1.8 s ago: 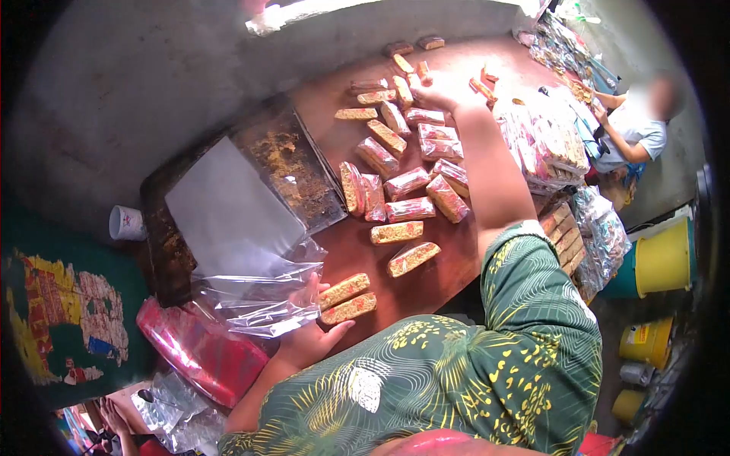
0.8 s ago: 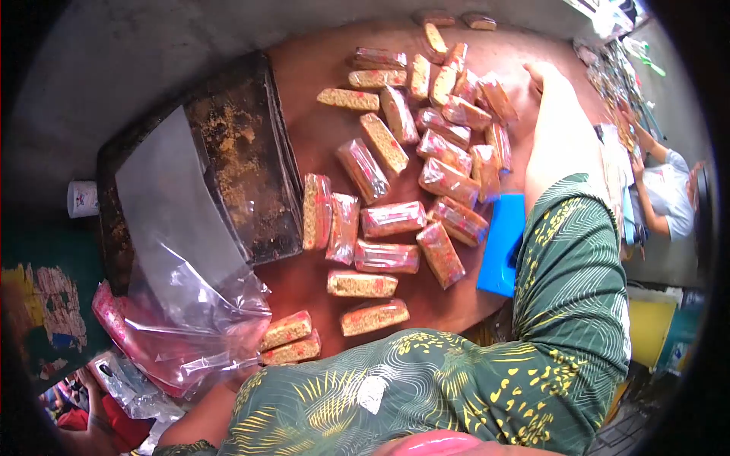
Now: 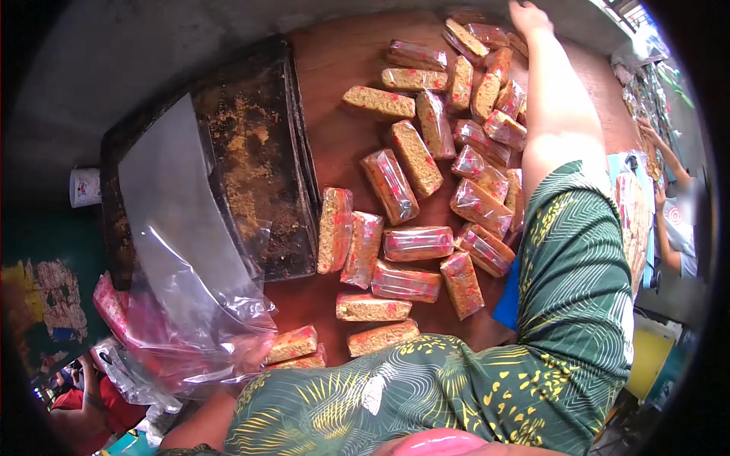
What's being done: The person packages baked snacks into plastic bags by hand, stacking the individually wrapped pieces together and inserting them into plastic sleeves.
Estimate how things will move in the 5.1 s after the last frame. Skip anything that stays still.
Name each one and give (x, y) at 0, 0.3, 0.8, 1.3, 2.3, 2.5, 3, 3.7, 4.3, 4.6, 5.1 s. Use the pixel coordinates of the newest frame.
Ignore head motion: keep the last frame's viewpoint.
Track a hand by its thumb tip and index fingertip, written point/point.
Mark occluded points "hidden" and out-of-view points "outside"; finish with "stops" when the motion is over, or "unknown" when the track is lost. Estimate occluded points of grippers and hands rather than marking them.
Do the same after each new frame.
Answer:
clear plastic bag: hidden hidden hidden (201, 327) (204, 321) (206, 322) (206, 327) (203, 322) (206, 319) (204, 324) (214, 342)
stack of wrapped snack bars: hidden hidden hidden (289, 358) (288, 367) (288, 368) (287, 370) (288, 364) (290, 364) (288, 365) (299, 375)
wrapped snack bar: (436, 123) (436, 123) (436, 123) (430, 139) (418, 171) (424, 188) (471, 256) (353, 378) (332, 183) (309, 304) (291, 323)
wrapped snack bar: (334, 229) (334, 229) (334, 229) (334, 229) (334, 229) (334, 229) (334, 229) (334, 229) (322, 219) (295, 335) (293, 343)
wrapped snack bar: (468, 16) (468, 18) (435, 42) (437, 51) stops
right hand: (511, 2)/(520, 6) (462, 15)/(480, 9) (446, 45)/(447, 36) (402, 243)/(389, 230) (402, 174)/(427, 157) (442, 190)/(415, 164) (476, 283)/(499, 266) (371, 382)/(341, 363) (316, 231)/(340, 149) (296, 344)/(295, 237) (292, 332)/(288, 293)

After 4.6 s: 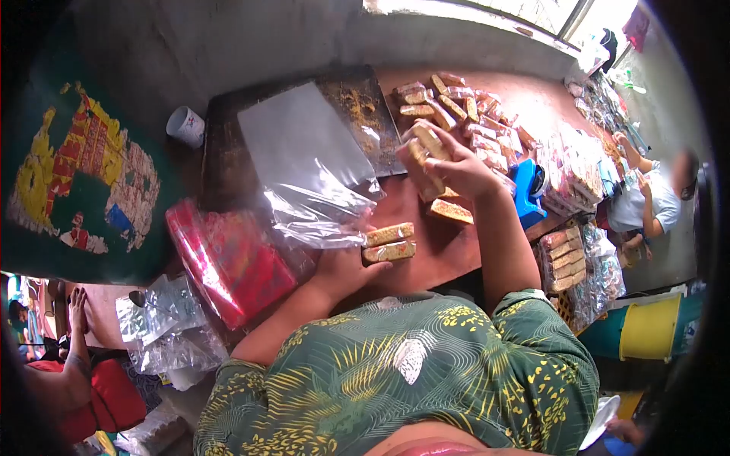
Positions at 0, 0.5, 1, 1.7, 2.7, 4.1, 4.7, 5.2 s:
clear plastic bag: (319, 213) (321, 235) (328, 229) (304, 232) (305, 229) (301, 226) (268, 248) (271, 246)
stack of wrapped snack bars: (389, 243) (395, 258) (394, 254) (377, 239) (377, 239) (377, 238) (347, 244) (353, 245)
wrapped snack bar: (431, 142) (393, 204) (402, 207) (435, 216) (438, 234) (438, 234) (438, 234) (418, 248)
wrapped snack bar: (420, 169) (392, 226) hidden hidden hidden hidden hidden hidden
wrapped snack bar: hidden hidden (496, 165) (496, 165) (489, 146) (445, 224) (440, 229) (432, 239)
left hand: (387, 267)/(367, 208) (382, 278)/(359, 212) (391, 281)/(375, 214) (380, 267)/(346, 203) (382, 270)/(352, 207) (378, 265)/(350, 208) (353, 265)/(310, 215) (358, 271)/(323, 218)
right hand: (425, 164)/(417, 125) (396, 208)/(390, 186) (409, 219)/(412, 202) (442, 225)/(443, 214) (482, 152)/(484, 148) (449, 242)/(455, 225) (441, 241)/(449, 230) (424, 251)/(438, 239)

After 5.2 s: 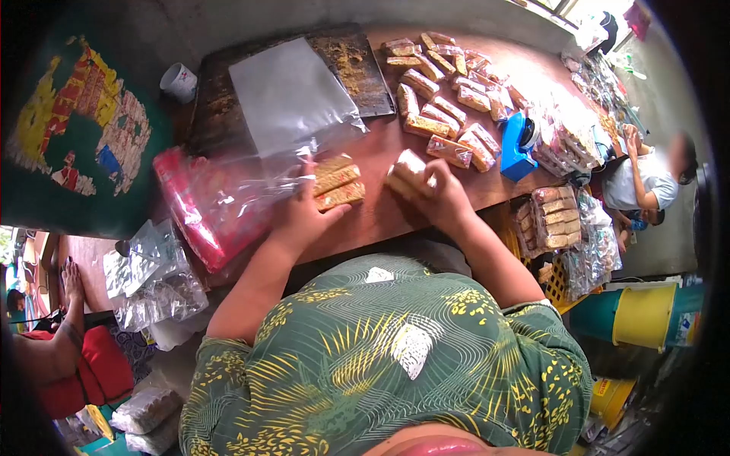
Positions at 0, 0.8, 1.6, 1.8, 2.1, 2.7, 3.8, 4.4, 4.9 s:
clear plastic bag: (253, 182) (302, 165) (283, 92) (271, 83) (321, 150) (323, 173) (371, 188) (370, 201) (358, 194)
stack of wrapped snack bars: (336, 182) (371, 189) (368, 178) (381, 184) (401, 216) (385, 192) (349, 190) (346, 186) (342, 168)
left hand: (342, 212)/(306, 154) (368, 226)/(350, 153) (262, 155)/(280, 143) (291, 152)/(308, 123) (335, 194)/(348, 172) (359, 223)/(360, 182) (406, 279)/(442, 237) (312, 231)/(292, 213) (317, 213)/(308, 185)
right hand: (409, 189)/(424, 177) (376, 234)/(372, 165) (377, 225)/(381, 161) (388, 227)/(400, 167) (424, 262)/(399, 202) (390, 231)/(396, 177) (366, 212)/(370, 176) (361, 228)/(374, 217) (353, 208)/(361, 178)

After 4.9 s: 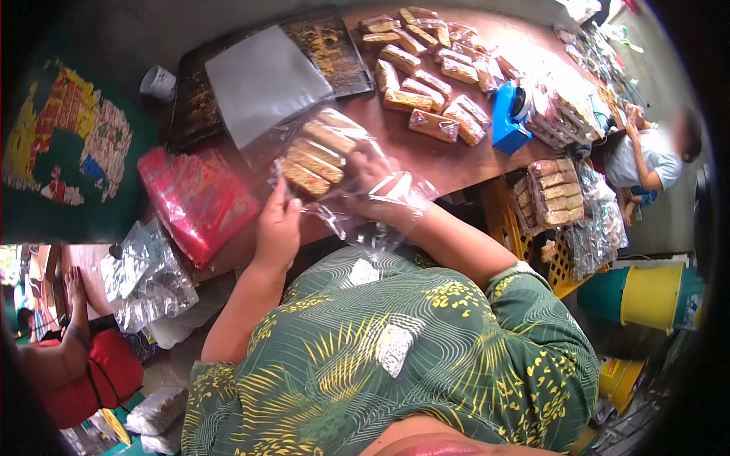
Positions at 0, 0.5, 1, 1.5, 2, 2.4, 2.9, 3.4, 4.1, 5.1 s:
clear plastic bag: (342, 177) (300, 182) (289, 164) stops
stack of wrapped snack bars: (319, 152) (281, 156) stops
wrapped snack bar: (433, 125) (432, 126) (480, 64) hidden hidden hidden hidden hidden hidden hidden
wrapped snack bar: (387, 78) (387, 78) (387, 78) (387, 78) (387, 78) (387, 78) (404, 87) hidden hidden hidden
wrapped snack bar: (432, 83) (432, 83) (432, 83) (432, 83) (432, 83) (428, 58) (410, 82) (422, 85) (404, 103) (402, 77)
left hand: (295, 200)/(286, 172) (239, 197)/(232, 180) (406, 188)/(415, 173) (391, 161)/(386, 131) (390, 187)/(394, 167) (395, 183)/(389, 127) (388, 181)/(388, 133) (388, 184)/(390, 141) (391, 187)/(384, 126) (391, 188)/(383, 124)
right hand: (330, 191)/(337, 159) (429, 141)/(428, 114) (423, 91)/(421, 69) (430, 99)/(429, 97) (426, 124)/(419, 117) (436, 63)/(433, 63) (413, 100)/(416, 81) (409, 126)/(412, 126) (406, 97)/(406, 85) (398, 79)/(409, 60)

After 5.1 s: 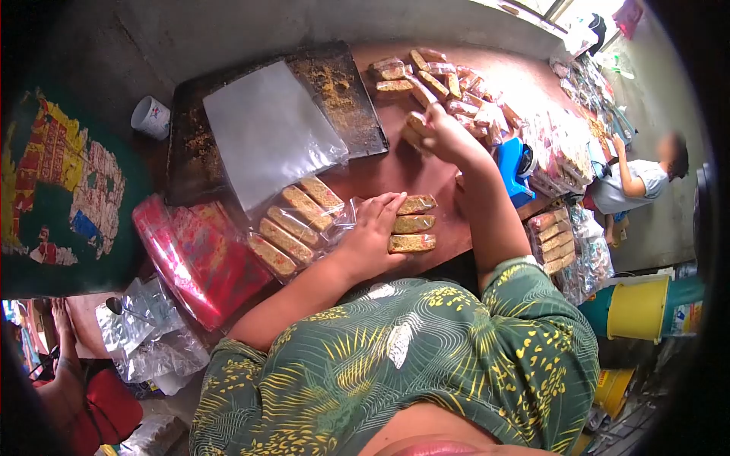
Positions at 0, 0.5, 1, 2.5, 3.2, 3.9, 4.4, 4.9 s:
clear plastic bag: (299, 228) (299, 228) (299, 228) (315, 258) (339, 232) (339, 227) (336, 241) (346, 263)
stack of wrapped snack bars: (294, 226) (294, 226) (294, 226) (294, 226) (294, 226) (311, 216) (310, 219) (387, 251)
stack of wrapped snack bars: (412, 223) (414, 218) (404, 225) (369, 267) (356, 239) (363, 240) (355, 255) (336, 284)
left hand: (406, 256)/(403, 193) (406, 263)/(398, 182) (407, 249)/(400, 186) (364, 327)/(349, 329) (409, 315)/(396, 310) (332, 271)/(294, 243) (315, 283)/(306, 245) (317, 239)/(341, 224)
right hand: (412, 136)/(423, 114) (439, 186)/(420, 174) (405, 266)/(404, 201) (372, 298)/(378, 252) (371, 252)/(376, 217) (376, 285)/(391, 268) (390, 304)/(388, 272) (401, 236)/(390, 211)

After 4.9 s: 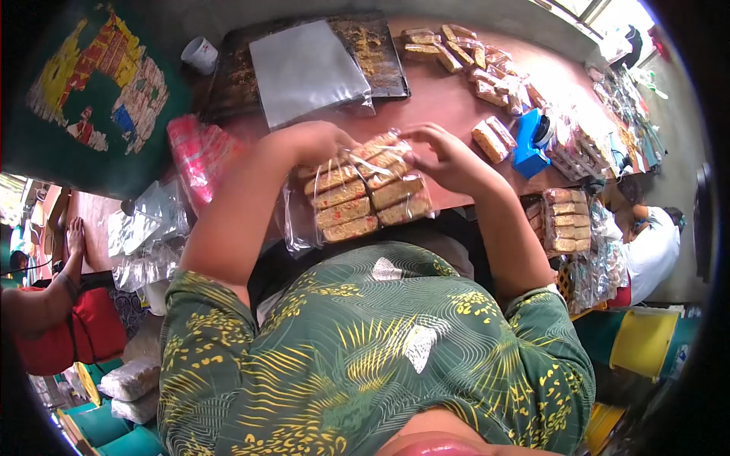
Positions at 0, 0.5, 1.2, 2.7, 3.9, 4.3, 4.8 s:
clear plastic bag: (356, 194) (361, 199) (370, 176) (368, 170) (377, 157) (384, 149) (385, 144)
stack of wrapped snack bars: (396, 182) (402, 193) (412, 176) (407, 168) (415, 157) (421, 149) (420, 139)
stack of wrapped snack bars: (340, 203) (343, 199) (348, 175) (352, 170) (361, 155) (368, 141) (367, 134)
left hand: (330, 158)/(356, 153) (332, 153)/(329, 155) (332, 113)/(329, 125) (334, 226)/(331, 226) (344, 177)/(340, 174) (369, 178)/(395, 185) (356, 169)/(376, 155)
right hand: (407, 158)/(400, 136) (403, 149)/(407, 155) (419, 122)/(426, 129) (445, 213)/(446, 211) (443, 195)/(447, 192) (450, 186)/(453, 187) (369, 180)/(378, 132)

